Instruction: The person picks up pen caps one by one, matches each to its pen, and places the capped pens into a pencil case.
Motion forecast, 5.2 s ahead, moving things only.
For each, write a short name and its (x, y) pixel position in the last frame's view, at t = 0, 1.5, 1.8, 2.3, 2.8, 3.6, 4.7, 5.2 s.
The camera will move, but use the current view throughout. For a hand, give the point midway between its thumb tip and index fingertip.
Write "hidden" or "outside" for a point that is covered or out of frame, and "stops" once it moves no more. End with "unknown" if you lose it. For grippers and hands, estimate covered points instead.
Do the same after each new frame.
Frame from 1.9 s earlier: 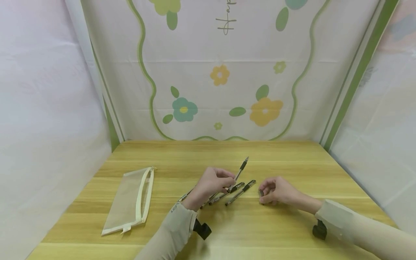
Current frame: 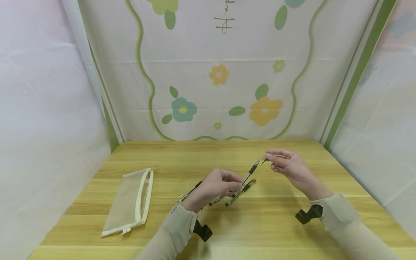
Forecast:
clear pen cap: (265, 158) (261, 162) (260, 162) (259, 164) (259, 164) (258, 164) (257, 165) (263, 167)
left hand: (244, 187) (244, 180) (244, 179) (243, 177) (243, 176) (242, 177) (240, 176) (247, 180)
right hand: (269, 155) (266, 158) (264, 160) (263, 162) (264, 162) (263, 164) (262, 165) (268, 166)

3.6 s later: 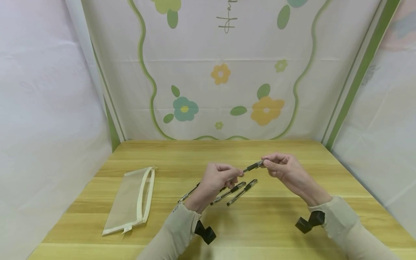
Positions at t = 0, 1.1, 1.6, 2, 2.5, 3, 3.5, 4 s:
clear pen cap: (260, 163) (259, 165) (265, 166) (267, 175) (268, 183) (266, 187) (260, 181) (260, 181)
black gel pen: (244, 171) (243, 171) (249, 175) (255, 187) (258, 193) (258, 197) (251, 191) (251, 191)
left hand: (244, 176) (242, 176) (249, 180) (255, 195) (251, 205) (252, 211) (200, 172) (148, 177)
right hand: (265, 163) (264, 164) (270, 166) (273, 174) (273, 182) (271, 185) (271, 180) (269, 184)

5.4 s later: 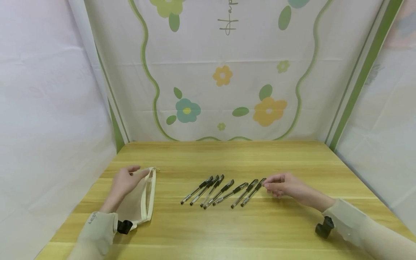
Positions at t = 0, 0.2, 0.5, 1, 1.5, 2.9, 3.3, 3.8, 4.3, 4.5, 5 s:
translucent zip pencil case: (136, 199) (136, 200) (136, 199) (136, 200) (136, 198) (158, 192) (155, 193) (168, 186) stops
left hand: (143, 170) (138, 172) (140, 178) (141, 183) (140, 188) (166, 184) (163, 183) (174, 174) stops
right hand: (266, 188) (266, 188) (266, 188) (266, 189) (266, 189) (244, 190) (243, 191) (217, 182) (207, 175) stops

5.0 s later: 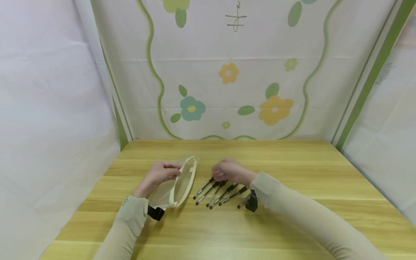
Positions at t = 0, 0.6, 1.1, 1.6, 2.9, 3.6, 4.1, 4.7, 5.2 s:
translucent zip pencil case: (175, 184) (175, 184) (175, 184) (174, 184) (173, 185) (175, 182) (188, 184) (192, 184) (192, 183)
black gel pen: (205, 186) (207, 186) (201, 183) (198, 183) (204, 186) (207, 176) (204, 176) hidden hidden
left hand: (179, 172) (180, 172) (180, 173) (178, 171) (177, 171) (178, 168) (190, 169) (193, 169) (190, 167)
right hand: (213, 173) (217, 173) (208, 172) (199, 175) (200, 184) (206, 177) (203, 175) (203, 172) (220, 176)

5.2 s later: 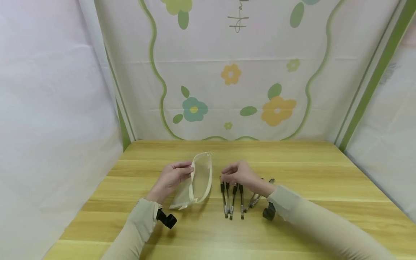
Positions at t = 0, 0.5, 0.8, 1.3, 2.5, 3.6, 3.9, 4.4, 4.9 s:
black gel pen: (224, 198) (223, 197) (222, 197) (221, 197) (223, 197) (222, 184) (217, 180) (210, 181) hidden
right hand: (222, 177) (221, 185) (220, 186) (219, 192) (216, 193) (219, 176) (216, 173) stops

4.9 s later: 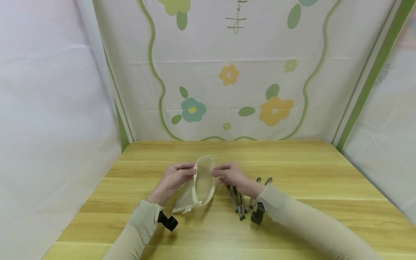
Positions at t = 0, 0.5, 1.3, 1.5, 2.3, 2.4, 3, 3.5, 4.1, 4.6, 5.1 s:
black gel pen: (231, 195) (231, 195) (231, 193) (230, 193) (228, 193) (228, 193) (227, 193) (228, 193) (227, 188) (224, 175) (223, 173)
right hand: (212, 174) (230, 181) (227, 184) (227, 184) (224, 190) (225, 191) (223, 193) (224, 192) (225, 187) (223, 173) (220, 171)

